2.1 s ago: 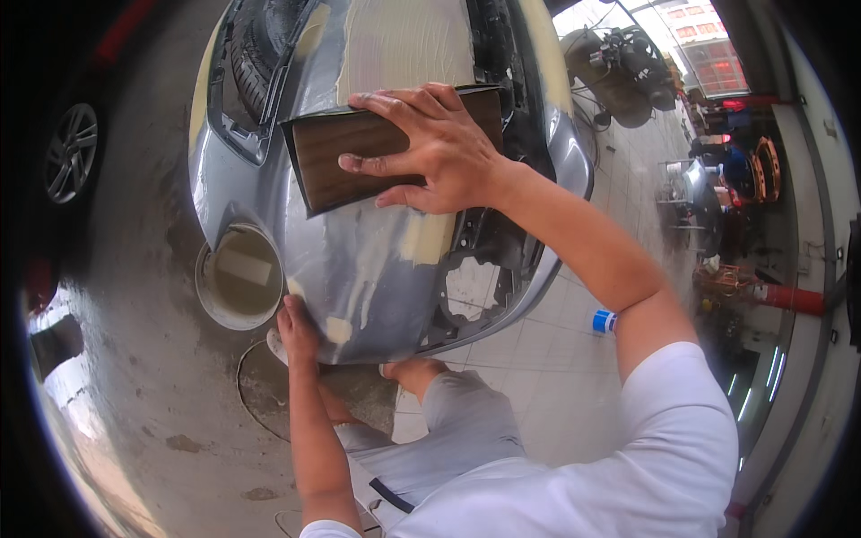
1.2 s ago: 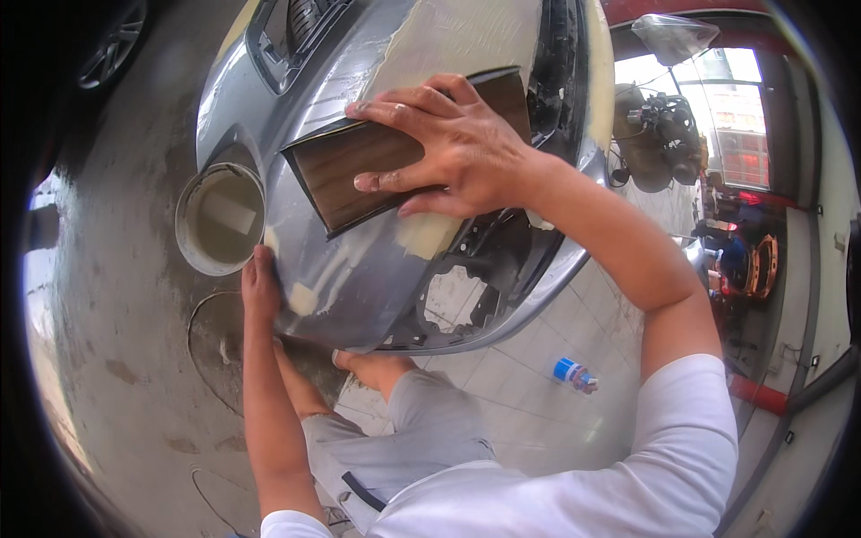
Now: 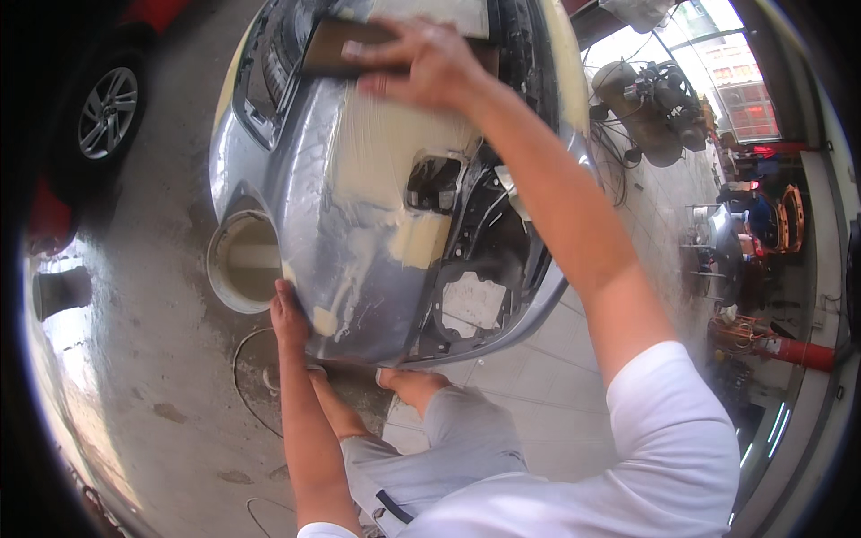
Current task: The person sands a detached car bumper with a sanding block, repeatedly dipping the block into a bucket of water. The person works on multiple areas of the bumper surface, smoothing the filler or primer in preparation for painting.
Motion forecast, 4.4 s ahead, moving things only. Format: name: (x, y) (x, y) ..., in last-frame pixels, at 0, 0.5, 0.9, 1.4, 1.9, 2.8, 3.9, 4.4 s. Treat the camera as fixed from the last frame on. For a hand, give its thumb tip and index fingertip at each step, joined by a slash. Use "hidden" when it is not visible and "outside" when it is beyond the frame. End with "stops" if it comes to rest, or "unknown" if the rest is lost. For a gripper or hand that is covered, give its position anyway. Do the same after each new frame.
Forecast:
wooden sanding block wrapped in black sandpaper: (401, 55) (218, 319) (230, 319) (270, 293) (259, 292) (182, 359) (244, 416) (255, 432)
left hand: (274, 280)/(299, 286) (270, 291)/(292, 295) (216, 301)/(244, 302) (264, 261)/(267, 267) (249, 272)/(264, 284) (146, 321)/(179, 316) (221, 387)/(225, 382) (228, 407)/(242, 401)
right hand: (365, 91)/(349, 56) (204, 382)/(180, 318) (240, 285)/(201, 283) (281, 284)/(288, 287) (234, 269)/(232, 283) outside (326, 237)/(372, 181) (358, 126)/(391, 82)

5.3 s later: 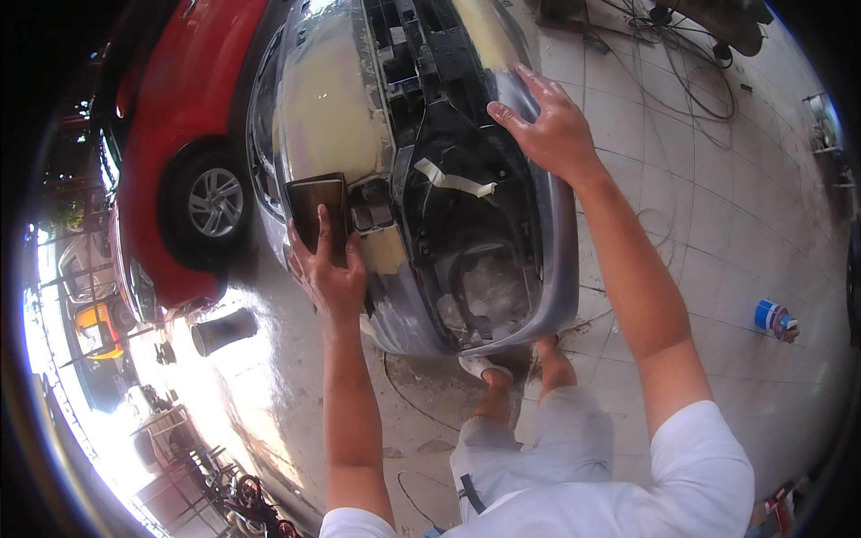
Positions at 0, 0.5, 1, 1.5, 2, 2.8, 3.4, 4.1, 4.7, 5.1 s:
wooden sanding block wrapped in black sandpaper: (323, 231) (329, 206) (326, 228) (323, 201) (306, 166) (312, 203) (311, 190) (301, 145) (306, 150) (298, 125)
left hand: (353, 237)/(324, 206) (351, 207)/(335, 179) (349, 226)/(336, 199) (348, 211)/(337, 181) (328, 159)/(315, 128) (337, 195)/(319, 171) (336, 186)/(318, 159) (323, 137)/(313, 109) (327, 148)/(317, 118) (315, 123)/(318, 91)
right hand: (487, 108)/(520, 70) (488, 117)/(500, 76) (519, 135)/(529, 88) (518, 153)/(543, 107) (515, 152)/(539, 108) (406, 114)/(417, 83) (406, 115)/(416, 84) (407, 112)/(416, 81) (405, 115)/(412, 84) (398, 115)/(403, 86)

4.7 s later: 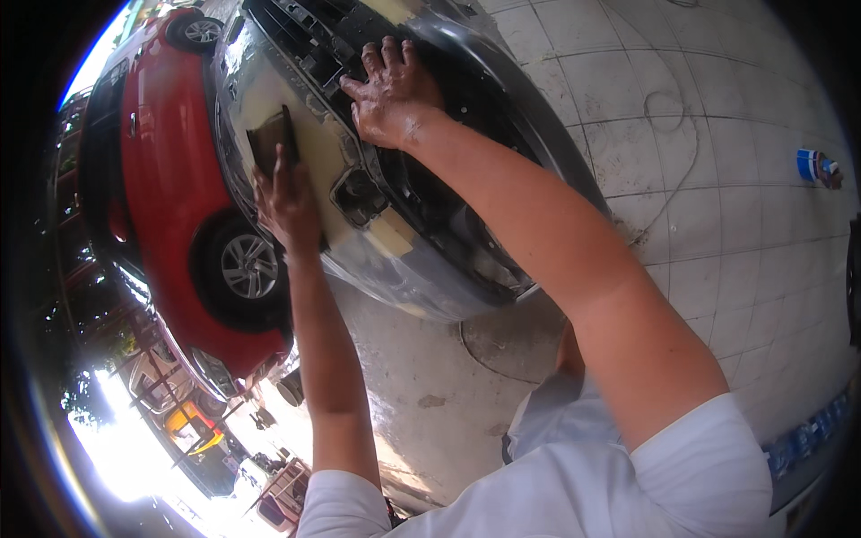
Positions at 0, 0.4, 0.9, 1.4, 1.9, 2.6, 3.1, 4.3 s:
wooden sanding block wrapped in black sandpaper: (285, 178) (267, 160) (275, 156) (278, 177) (314, 218) (276, 180) (275, 176) (334, 205)
left hand: (303, 166)/(281, 146) (281, 151)/(269, 123) (285, 141)/(268, 118) (290, 160)/(269, 142) (330, 206)/(300, 193) (290, 165)/(271, 147) (296, 171)/(276, 148) (360, 202)/(343, 175)
right hand: (356, 101)/(349, 72) (350, 105)/(342, 78) (357, 105)/(349, 76) (359, 103)/(352, 73) (363, 94)/(355, 66) (362, 100)/(352, 69) (361, 100)/(354, 71) (372, 90)/(362, 61)

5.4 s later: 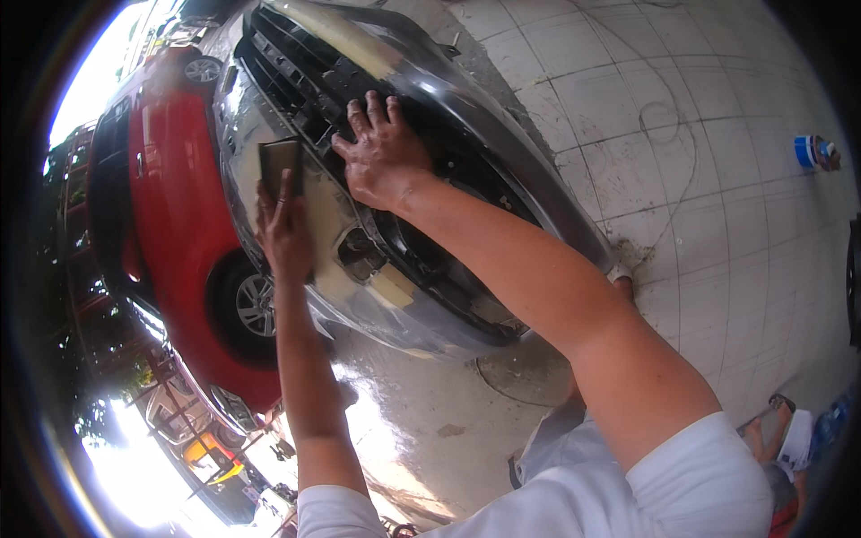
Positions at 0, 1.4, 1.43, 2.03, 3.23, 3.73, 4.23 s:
wooden sanding block wrapped in black sandpaper: (284, 204) (290, 209) (289, 198) (341, 244) (339, 243) (327, 239) (274, 174)
left hand: (298, 199)/(287, 172) (309, 218)/(298, 199) (298, 224)/(285, 208) (408, 311)/(409, 307) (398, 311)/(414, 312) (388, 319)/(406, 320) (390, 318)/(405, 315)
right hand: (351, 161)/(338, 131) (302, 254)/(252, 226) (302, 245)/(254, 217) (362, 278)/(323, 253) (356, 268)/(319, 242) (342, 266)/(309, 237) (290, 211)/(267, 177)

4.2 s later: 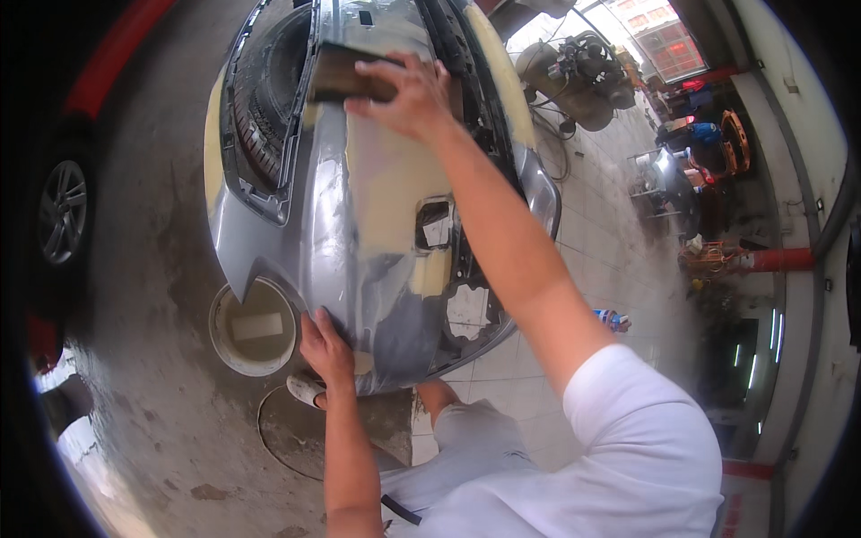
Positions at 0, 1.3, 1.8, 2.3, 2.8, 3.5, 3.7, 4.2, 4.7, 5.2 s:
wooden sanding block wrapped in black sandpaper: (385, 82) (391, 206) (370, 181) (379, 69) (374, 37) (377, 115) (399, 209) (403, 221) (400, 180) (344, 78)
left hand: (318, 309)/(318, 316) (318, 308)/(322, 322) (324, 328)/(332, 345) (323, 328)/(332, 346) (322, 327)/(334, 344) (316, 329)/(329, 346) (313, 336)/(329, 347) (296, 362)/(313, 360) (299, 356)/(319, 362) (340, 348)/(309, 345)
right hand: (345, 118)/(361, 71) (361, 236)/(359, 184) (344, 217)/(344, 163) (351, 112)/(362, 68) (353, 65)/(365, 33) (364, 156)/(363, 112) (394, 250)/(374, 209) (387, 259)/(359, 228) (385, 214)/(358, 185) (335, 108)/(316, 58)

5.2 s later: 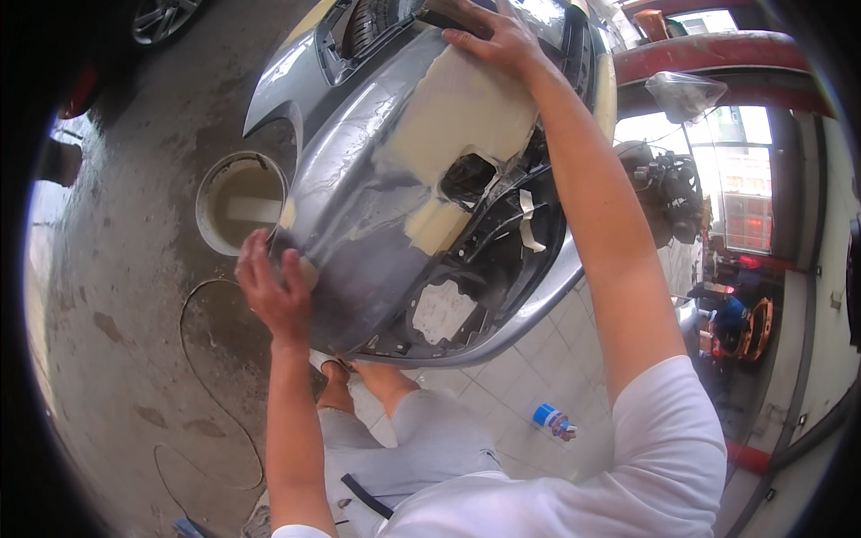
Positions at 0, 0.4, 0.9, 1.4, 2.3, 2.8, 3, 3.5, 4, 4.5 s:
wooden sanding block wrapped in black sandpaper: (474, 20) (484, 18) outside (501, 93) (451, 92) (403, 126) (449, 106) (368, 178) (432, 132) (363, 185)
left hand: (297, 248)/(272, 226) (514, 155)/(488, 80) (464, 163)/(420, 104) (485, 264)/(452, 267) (428, 239)/(392, 292) (418, 244)/(381, 286) (423, 243)/(389, 286) (417, 236)/(381, 282) (416, 233)/(377, 281) (416, 230)/(372, 271)
right hand: (450, 37)/outside (454, 31)/outside outside (479, 141)/(448, 114) (447, 139)/(408, 130) (409, 179)/(366, 185) (445, 151)/(405, 154) (389, 210)/(349, 210) (430, 174)/(392, 178) (387, 198)/(349, 209)

